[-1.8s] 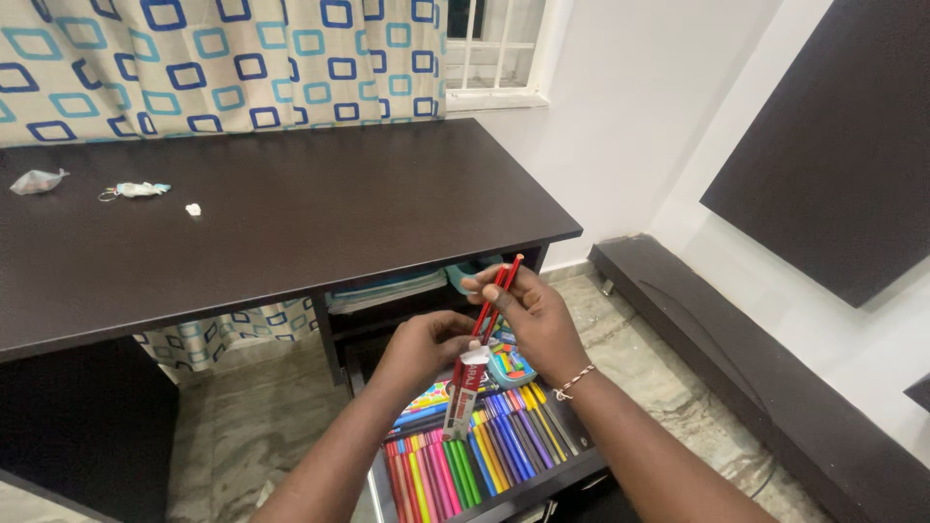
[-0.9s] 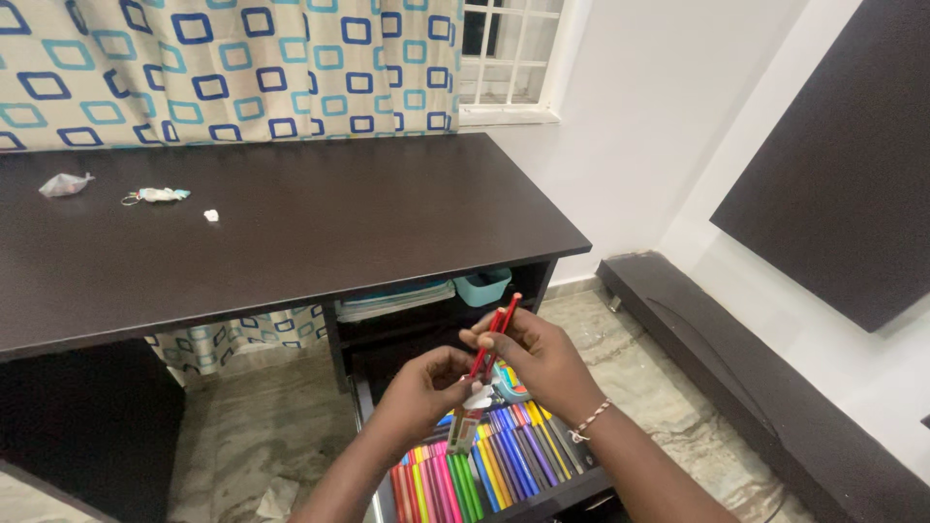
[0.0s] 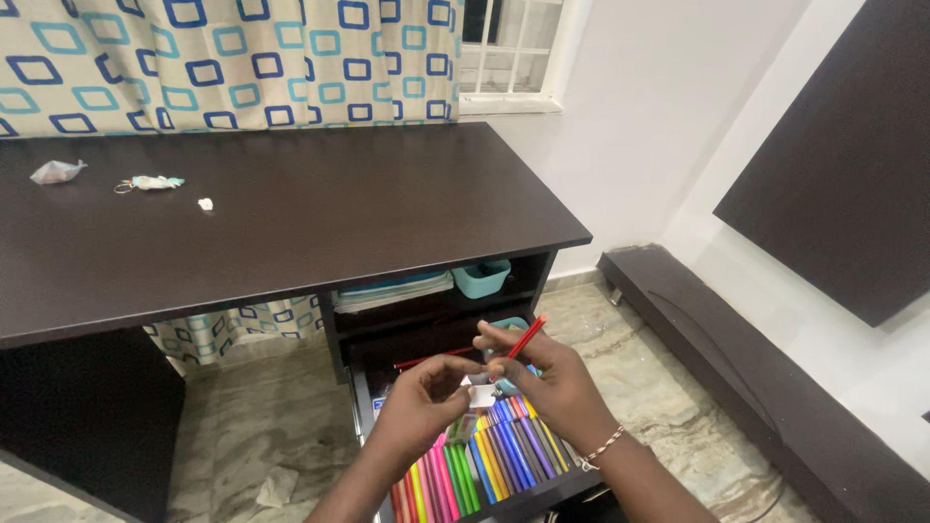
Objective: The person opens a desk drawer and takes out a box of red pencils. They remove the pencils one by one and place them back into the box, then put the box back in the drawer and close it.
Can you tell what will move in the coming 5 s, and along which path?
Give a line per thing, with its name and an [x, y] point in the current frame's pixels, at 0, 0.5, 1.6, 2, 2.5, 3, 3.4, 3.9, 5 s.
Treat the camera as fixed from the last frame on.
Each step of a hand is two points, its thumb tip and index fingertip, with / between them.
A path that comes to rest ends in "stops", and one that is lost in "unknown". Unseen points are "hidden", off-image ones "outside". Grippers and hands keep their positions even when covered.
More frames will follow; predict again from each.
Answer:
red and white Nataraj pencil box: [471, 410] [470, 410] [464, 404] [460, 406] [475, 405] [478, 434] [474, 444] [451, 429] [465, 393]
red pencil: [520, 344] [491, 335] [496, 320] [507, 328] [487, 345] [527, 410] [528, 431] hidden hidden
left hand: [468, 396]/[476, 373] [475, 391]/[485, 371] [465, 383]/[473, 359] [455, 382]/[462, 365] [477, 403]/[464, 397] [478, 458]/[462, 443] [472, 466]/[454, 454] [471, 434]/[456, 419] [468, 382]/[463, 364]
right hand: [498, 363]/[485, 329] [481, 359]/[478, 301] [483, 336]/[523, 258] [490, 343]/[544, 279] [483, 367]/[479, 296] [532, 424]/[546, 387] [522, 446]/[577, 411] [481, 435]/[470, 402] [491, 378]/[480, 361]

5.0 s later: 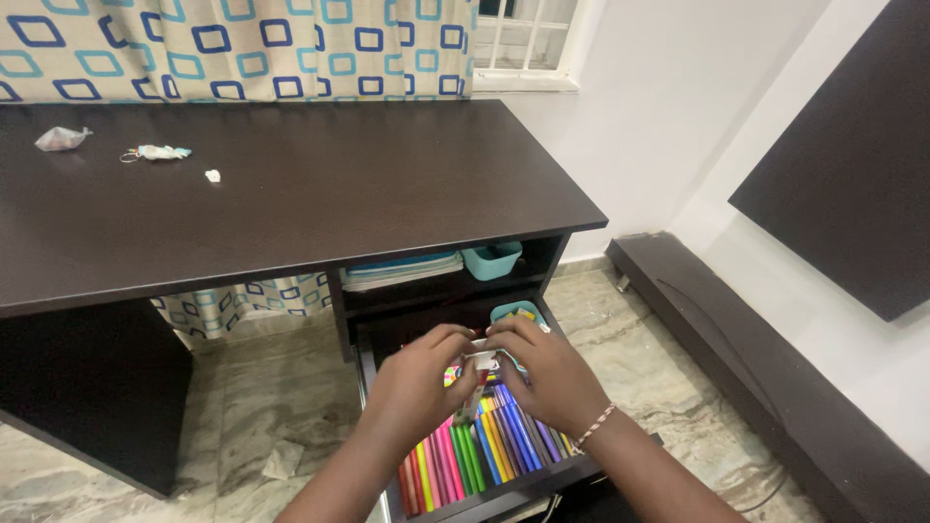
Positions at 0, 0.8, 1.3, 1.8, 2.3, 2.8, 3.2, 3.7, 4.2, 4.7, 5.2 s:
red and white Nataraj pencil box: [474, 378] [489, 391] [467, 380] [439, 380] [444, 391] [438, 406] [453, 400] [430, 388] [460, 377] [437, 356] [394, 344]
left hand: [477, 367]/[472, 348] [477, 395]/[481, 372] [508, 390]/[465, 354] [404, 351]/[381, 334] [407, 376]/[381, 354] [371, 360]/[379, 354] [425, 333]/[429, 323] [399, 345]/[408, 341] [453, 370]/[464, 376] [418, 379]/[429, 371] [375, 406]/[375, 377]
right hand: [500, 363]/[490, 345] [506, 406]/[502, 364] [476, 403]/[474, 344] [477, 424]/[473, 386] [512, 416]/[505, 397] [493, 456]/[489, 423] [482, 479]/[481, 442] [489, 453]/[480, 422] [482, 463]/[493, 442] [468, 471]/[497, 464] [470, 398]/[472, 396]

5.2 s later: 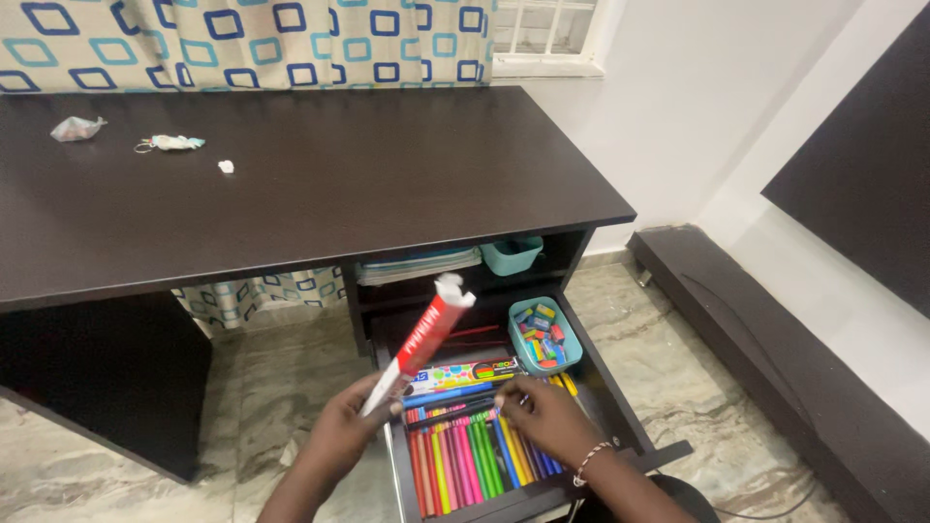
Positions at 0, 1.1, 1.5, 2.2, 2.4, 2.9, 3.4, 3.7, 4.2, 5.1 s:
red and white Nataraj pencil box: [420, 343] [488, 355] [475, 363] [475, 355] [474, 355] [464, 352] [454, 353] [449, 353] [458, 353] [476, 375]
red pencil: hidden hidden hidden hidden hidden hidden hidden hidden [506, 310] [601, 361]
left hand: [400, 406]/[400, 376] [444, 398]/[430, 354] [434, 393]/[426, 355] [431, 387]/[424, 349] [433, 386]/[423, 348] [426, 388]/[415, 346] [418, 389]/[405, 346] [416, 389]/[402, 349] [421, 391]/[410, 348] [429, 399]/[433, 354]
right hand: [498, 403]/[500, 400] [507, 381]/[506, 364] [480, 345]/[481, 335] [468, 353]/[464, 344] [466, 357]/[463, 348] [484, 353]/[482, 341] [486, 351]/[484, 335] [489, 345]/[490, 343] [518, 337]/[520, 321] [649, 349]/[631, 353]

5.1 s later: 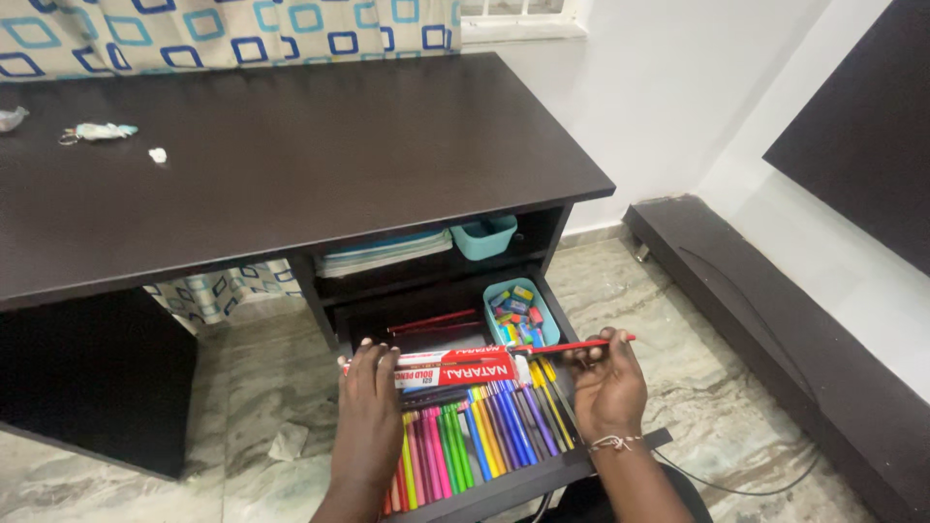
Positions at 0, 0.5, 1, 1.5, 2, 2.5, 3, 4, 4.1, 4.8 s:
red and white Nataraj pencil box: [439, 369] [434, 367] [433, 372] [432, 369] [433, 369] [427, 360] [422, 366] [459, 364] [464, 362] [419, 407]
red pencil: [574, 346] [561, 339] [549, 345] [543, 347] [525, 347] [516, 327] hidden hidden hidden hidden
left hand: [389, 398]/[391, 350] [387, 399]/[391, 351] [389, 395]/[394, 352] [389, 397]/[395, 351] [388, 396]/[396, 352] [384, 391]/[387, 347] [385, 393]/[389, 349] [399, 392]/[364, 344] [404, 392]/[378, 344] [402, 403]/[402, 368]
right hand: [624, 331]/[605, 336] [589, 331]/[579, 331] [572, 342]/[590, 326] [574, 344]/[585, 332] [564, 342]/[558, 331] [538, 341]/[546, 322] [502, 370]/[500, 341] [519, 354]/[518, 345] [520, 354]/[518, 341] [449, 436]/[440, 424]

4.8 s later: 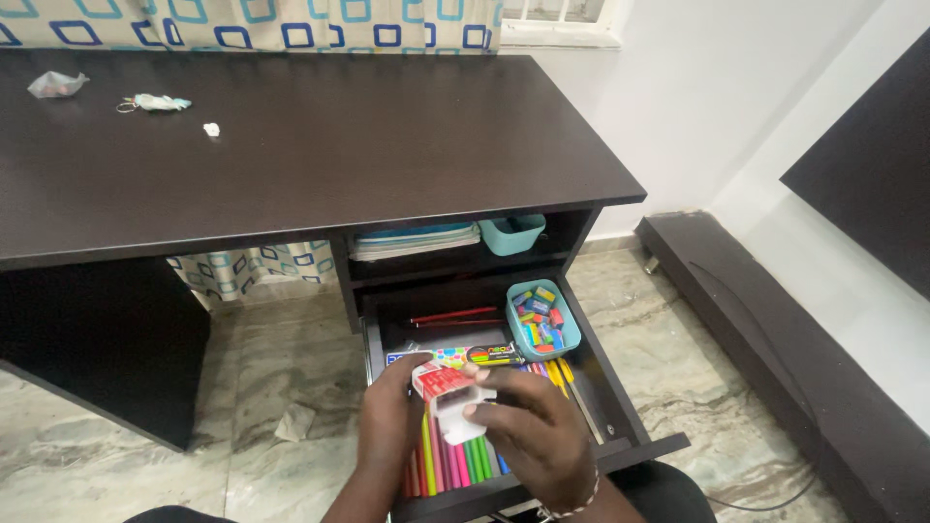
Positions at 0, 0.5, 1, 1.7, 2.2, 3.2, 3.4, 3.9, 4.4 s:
red and white Nataraj pencil box: [446, 392] [441, 397] [438, 386] [422, 397] [441, 394] [441, 362] [443, 361] [445, 364] [449, 368]
right hand: [481, 420]/[475, 407] [471, 438]/[466, 417] [454, 427]/[446, 393] [446, 454]/[423, 421] [495, 422]/[477, 406] [481, 334]/[479, 325] [484, 341]/[476, 328] [485, 341]/[485, 340] [483, 340]/[486, 336]

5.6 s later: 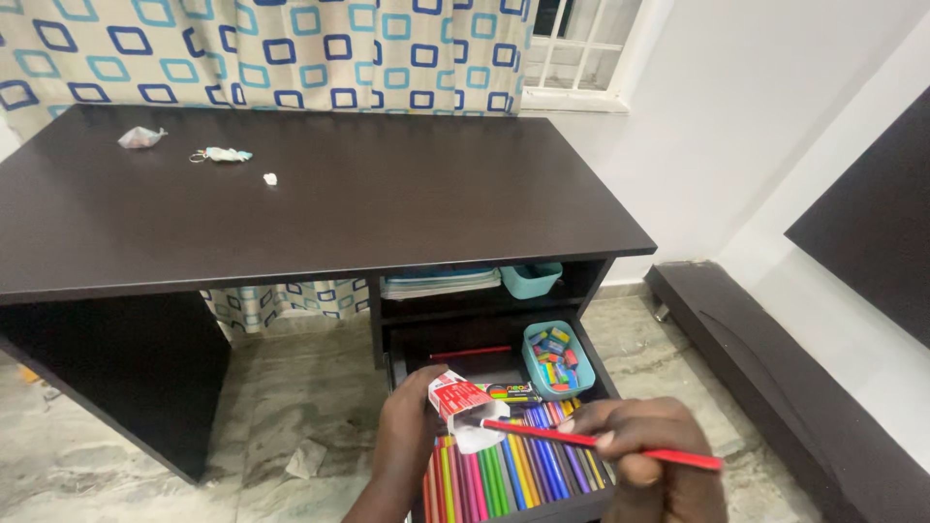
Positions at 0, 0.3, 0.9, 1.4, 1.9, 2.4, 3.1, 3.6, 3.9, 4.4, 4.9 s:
red and white Nataraj pencil box: [461, 404] [460, 404] [468, 415] [442, 414] [444, 422] [457, 414] [449, 418] [444, 416] [444, 413] [449, 370] [480, 394]
red pencil: [599, 443] [552, 478] [538, 435] [580, 427] [515, 448] [501, 448] [446, 479] hidden hidden hidden hidden
left hand: [441, 400]/[447, 368] [440, 400]/[447, 366] [417, 413]/[432, 379] [422, 407]/[428, 379] [428, 406]/[430, 380] [424, 413]/[432, 385] [425, 413]/[431, 385] [422, 413]/[431, 386] [427, 415]/[432, 387] [431, 404]/[432, 389] [495, 440]/[489, 422]
right hand: [635, 458]/[612, 442] [563, 477]/[558, 457] [539, 416]/[537, 419] [603, 443]/[582, 432] [528, 451]/[519, 453] [491, 440]/[483, 428] [463, 482]/[477, 473] [424, 471]/[454, 450] [426, 452]/[453, 444] [444, 360]/[467, 348] [464, 373]/[483, 350]

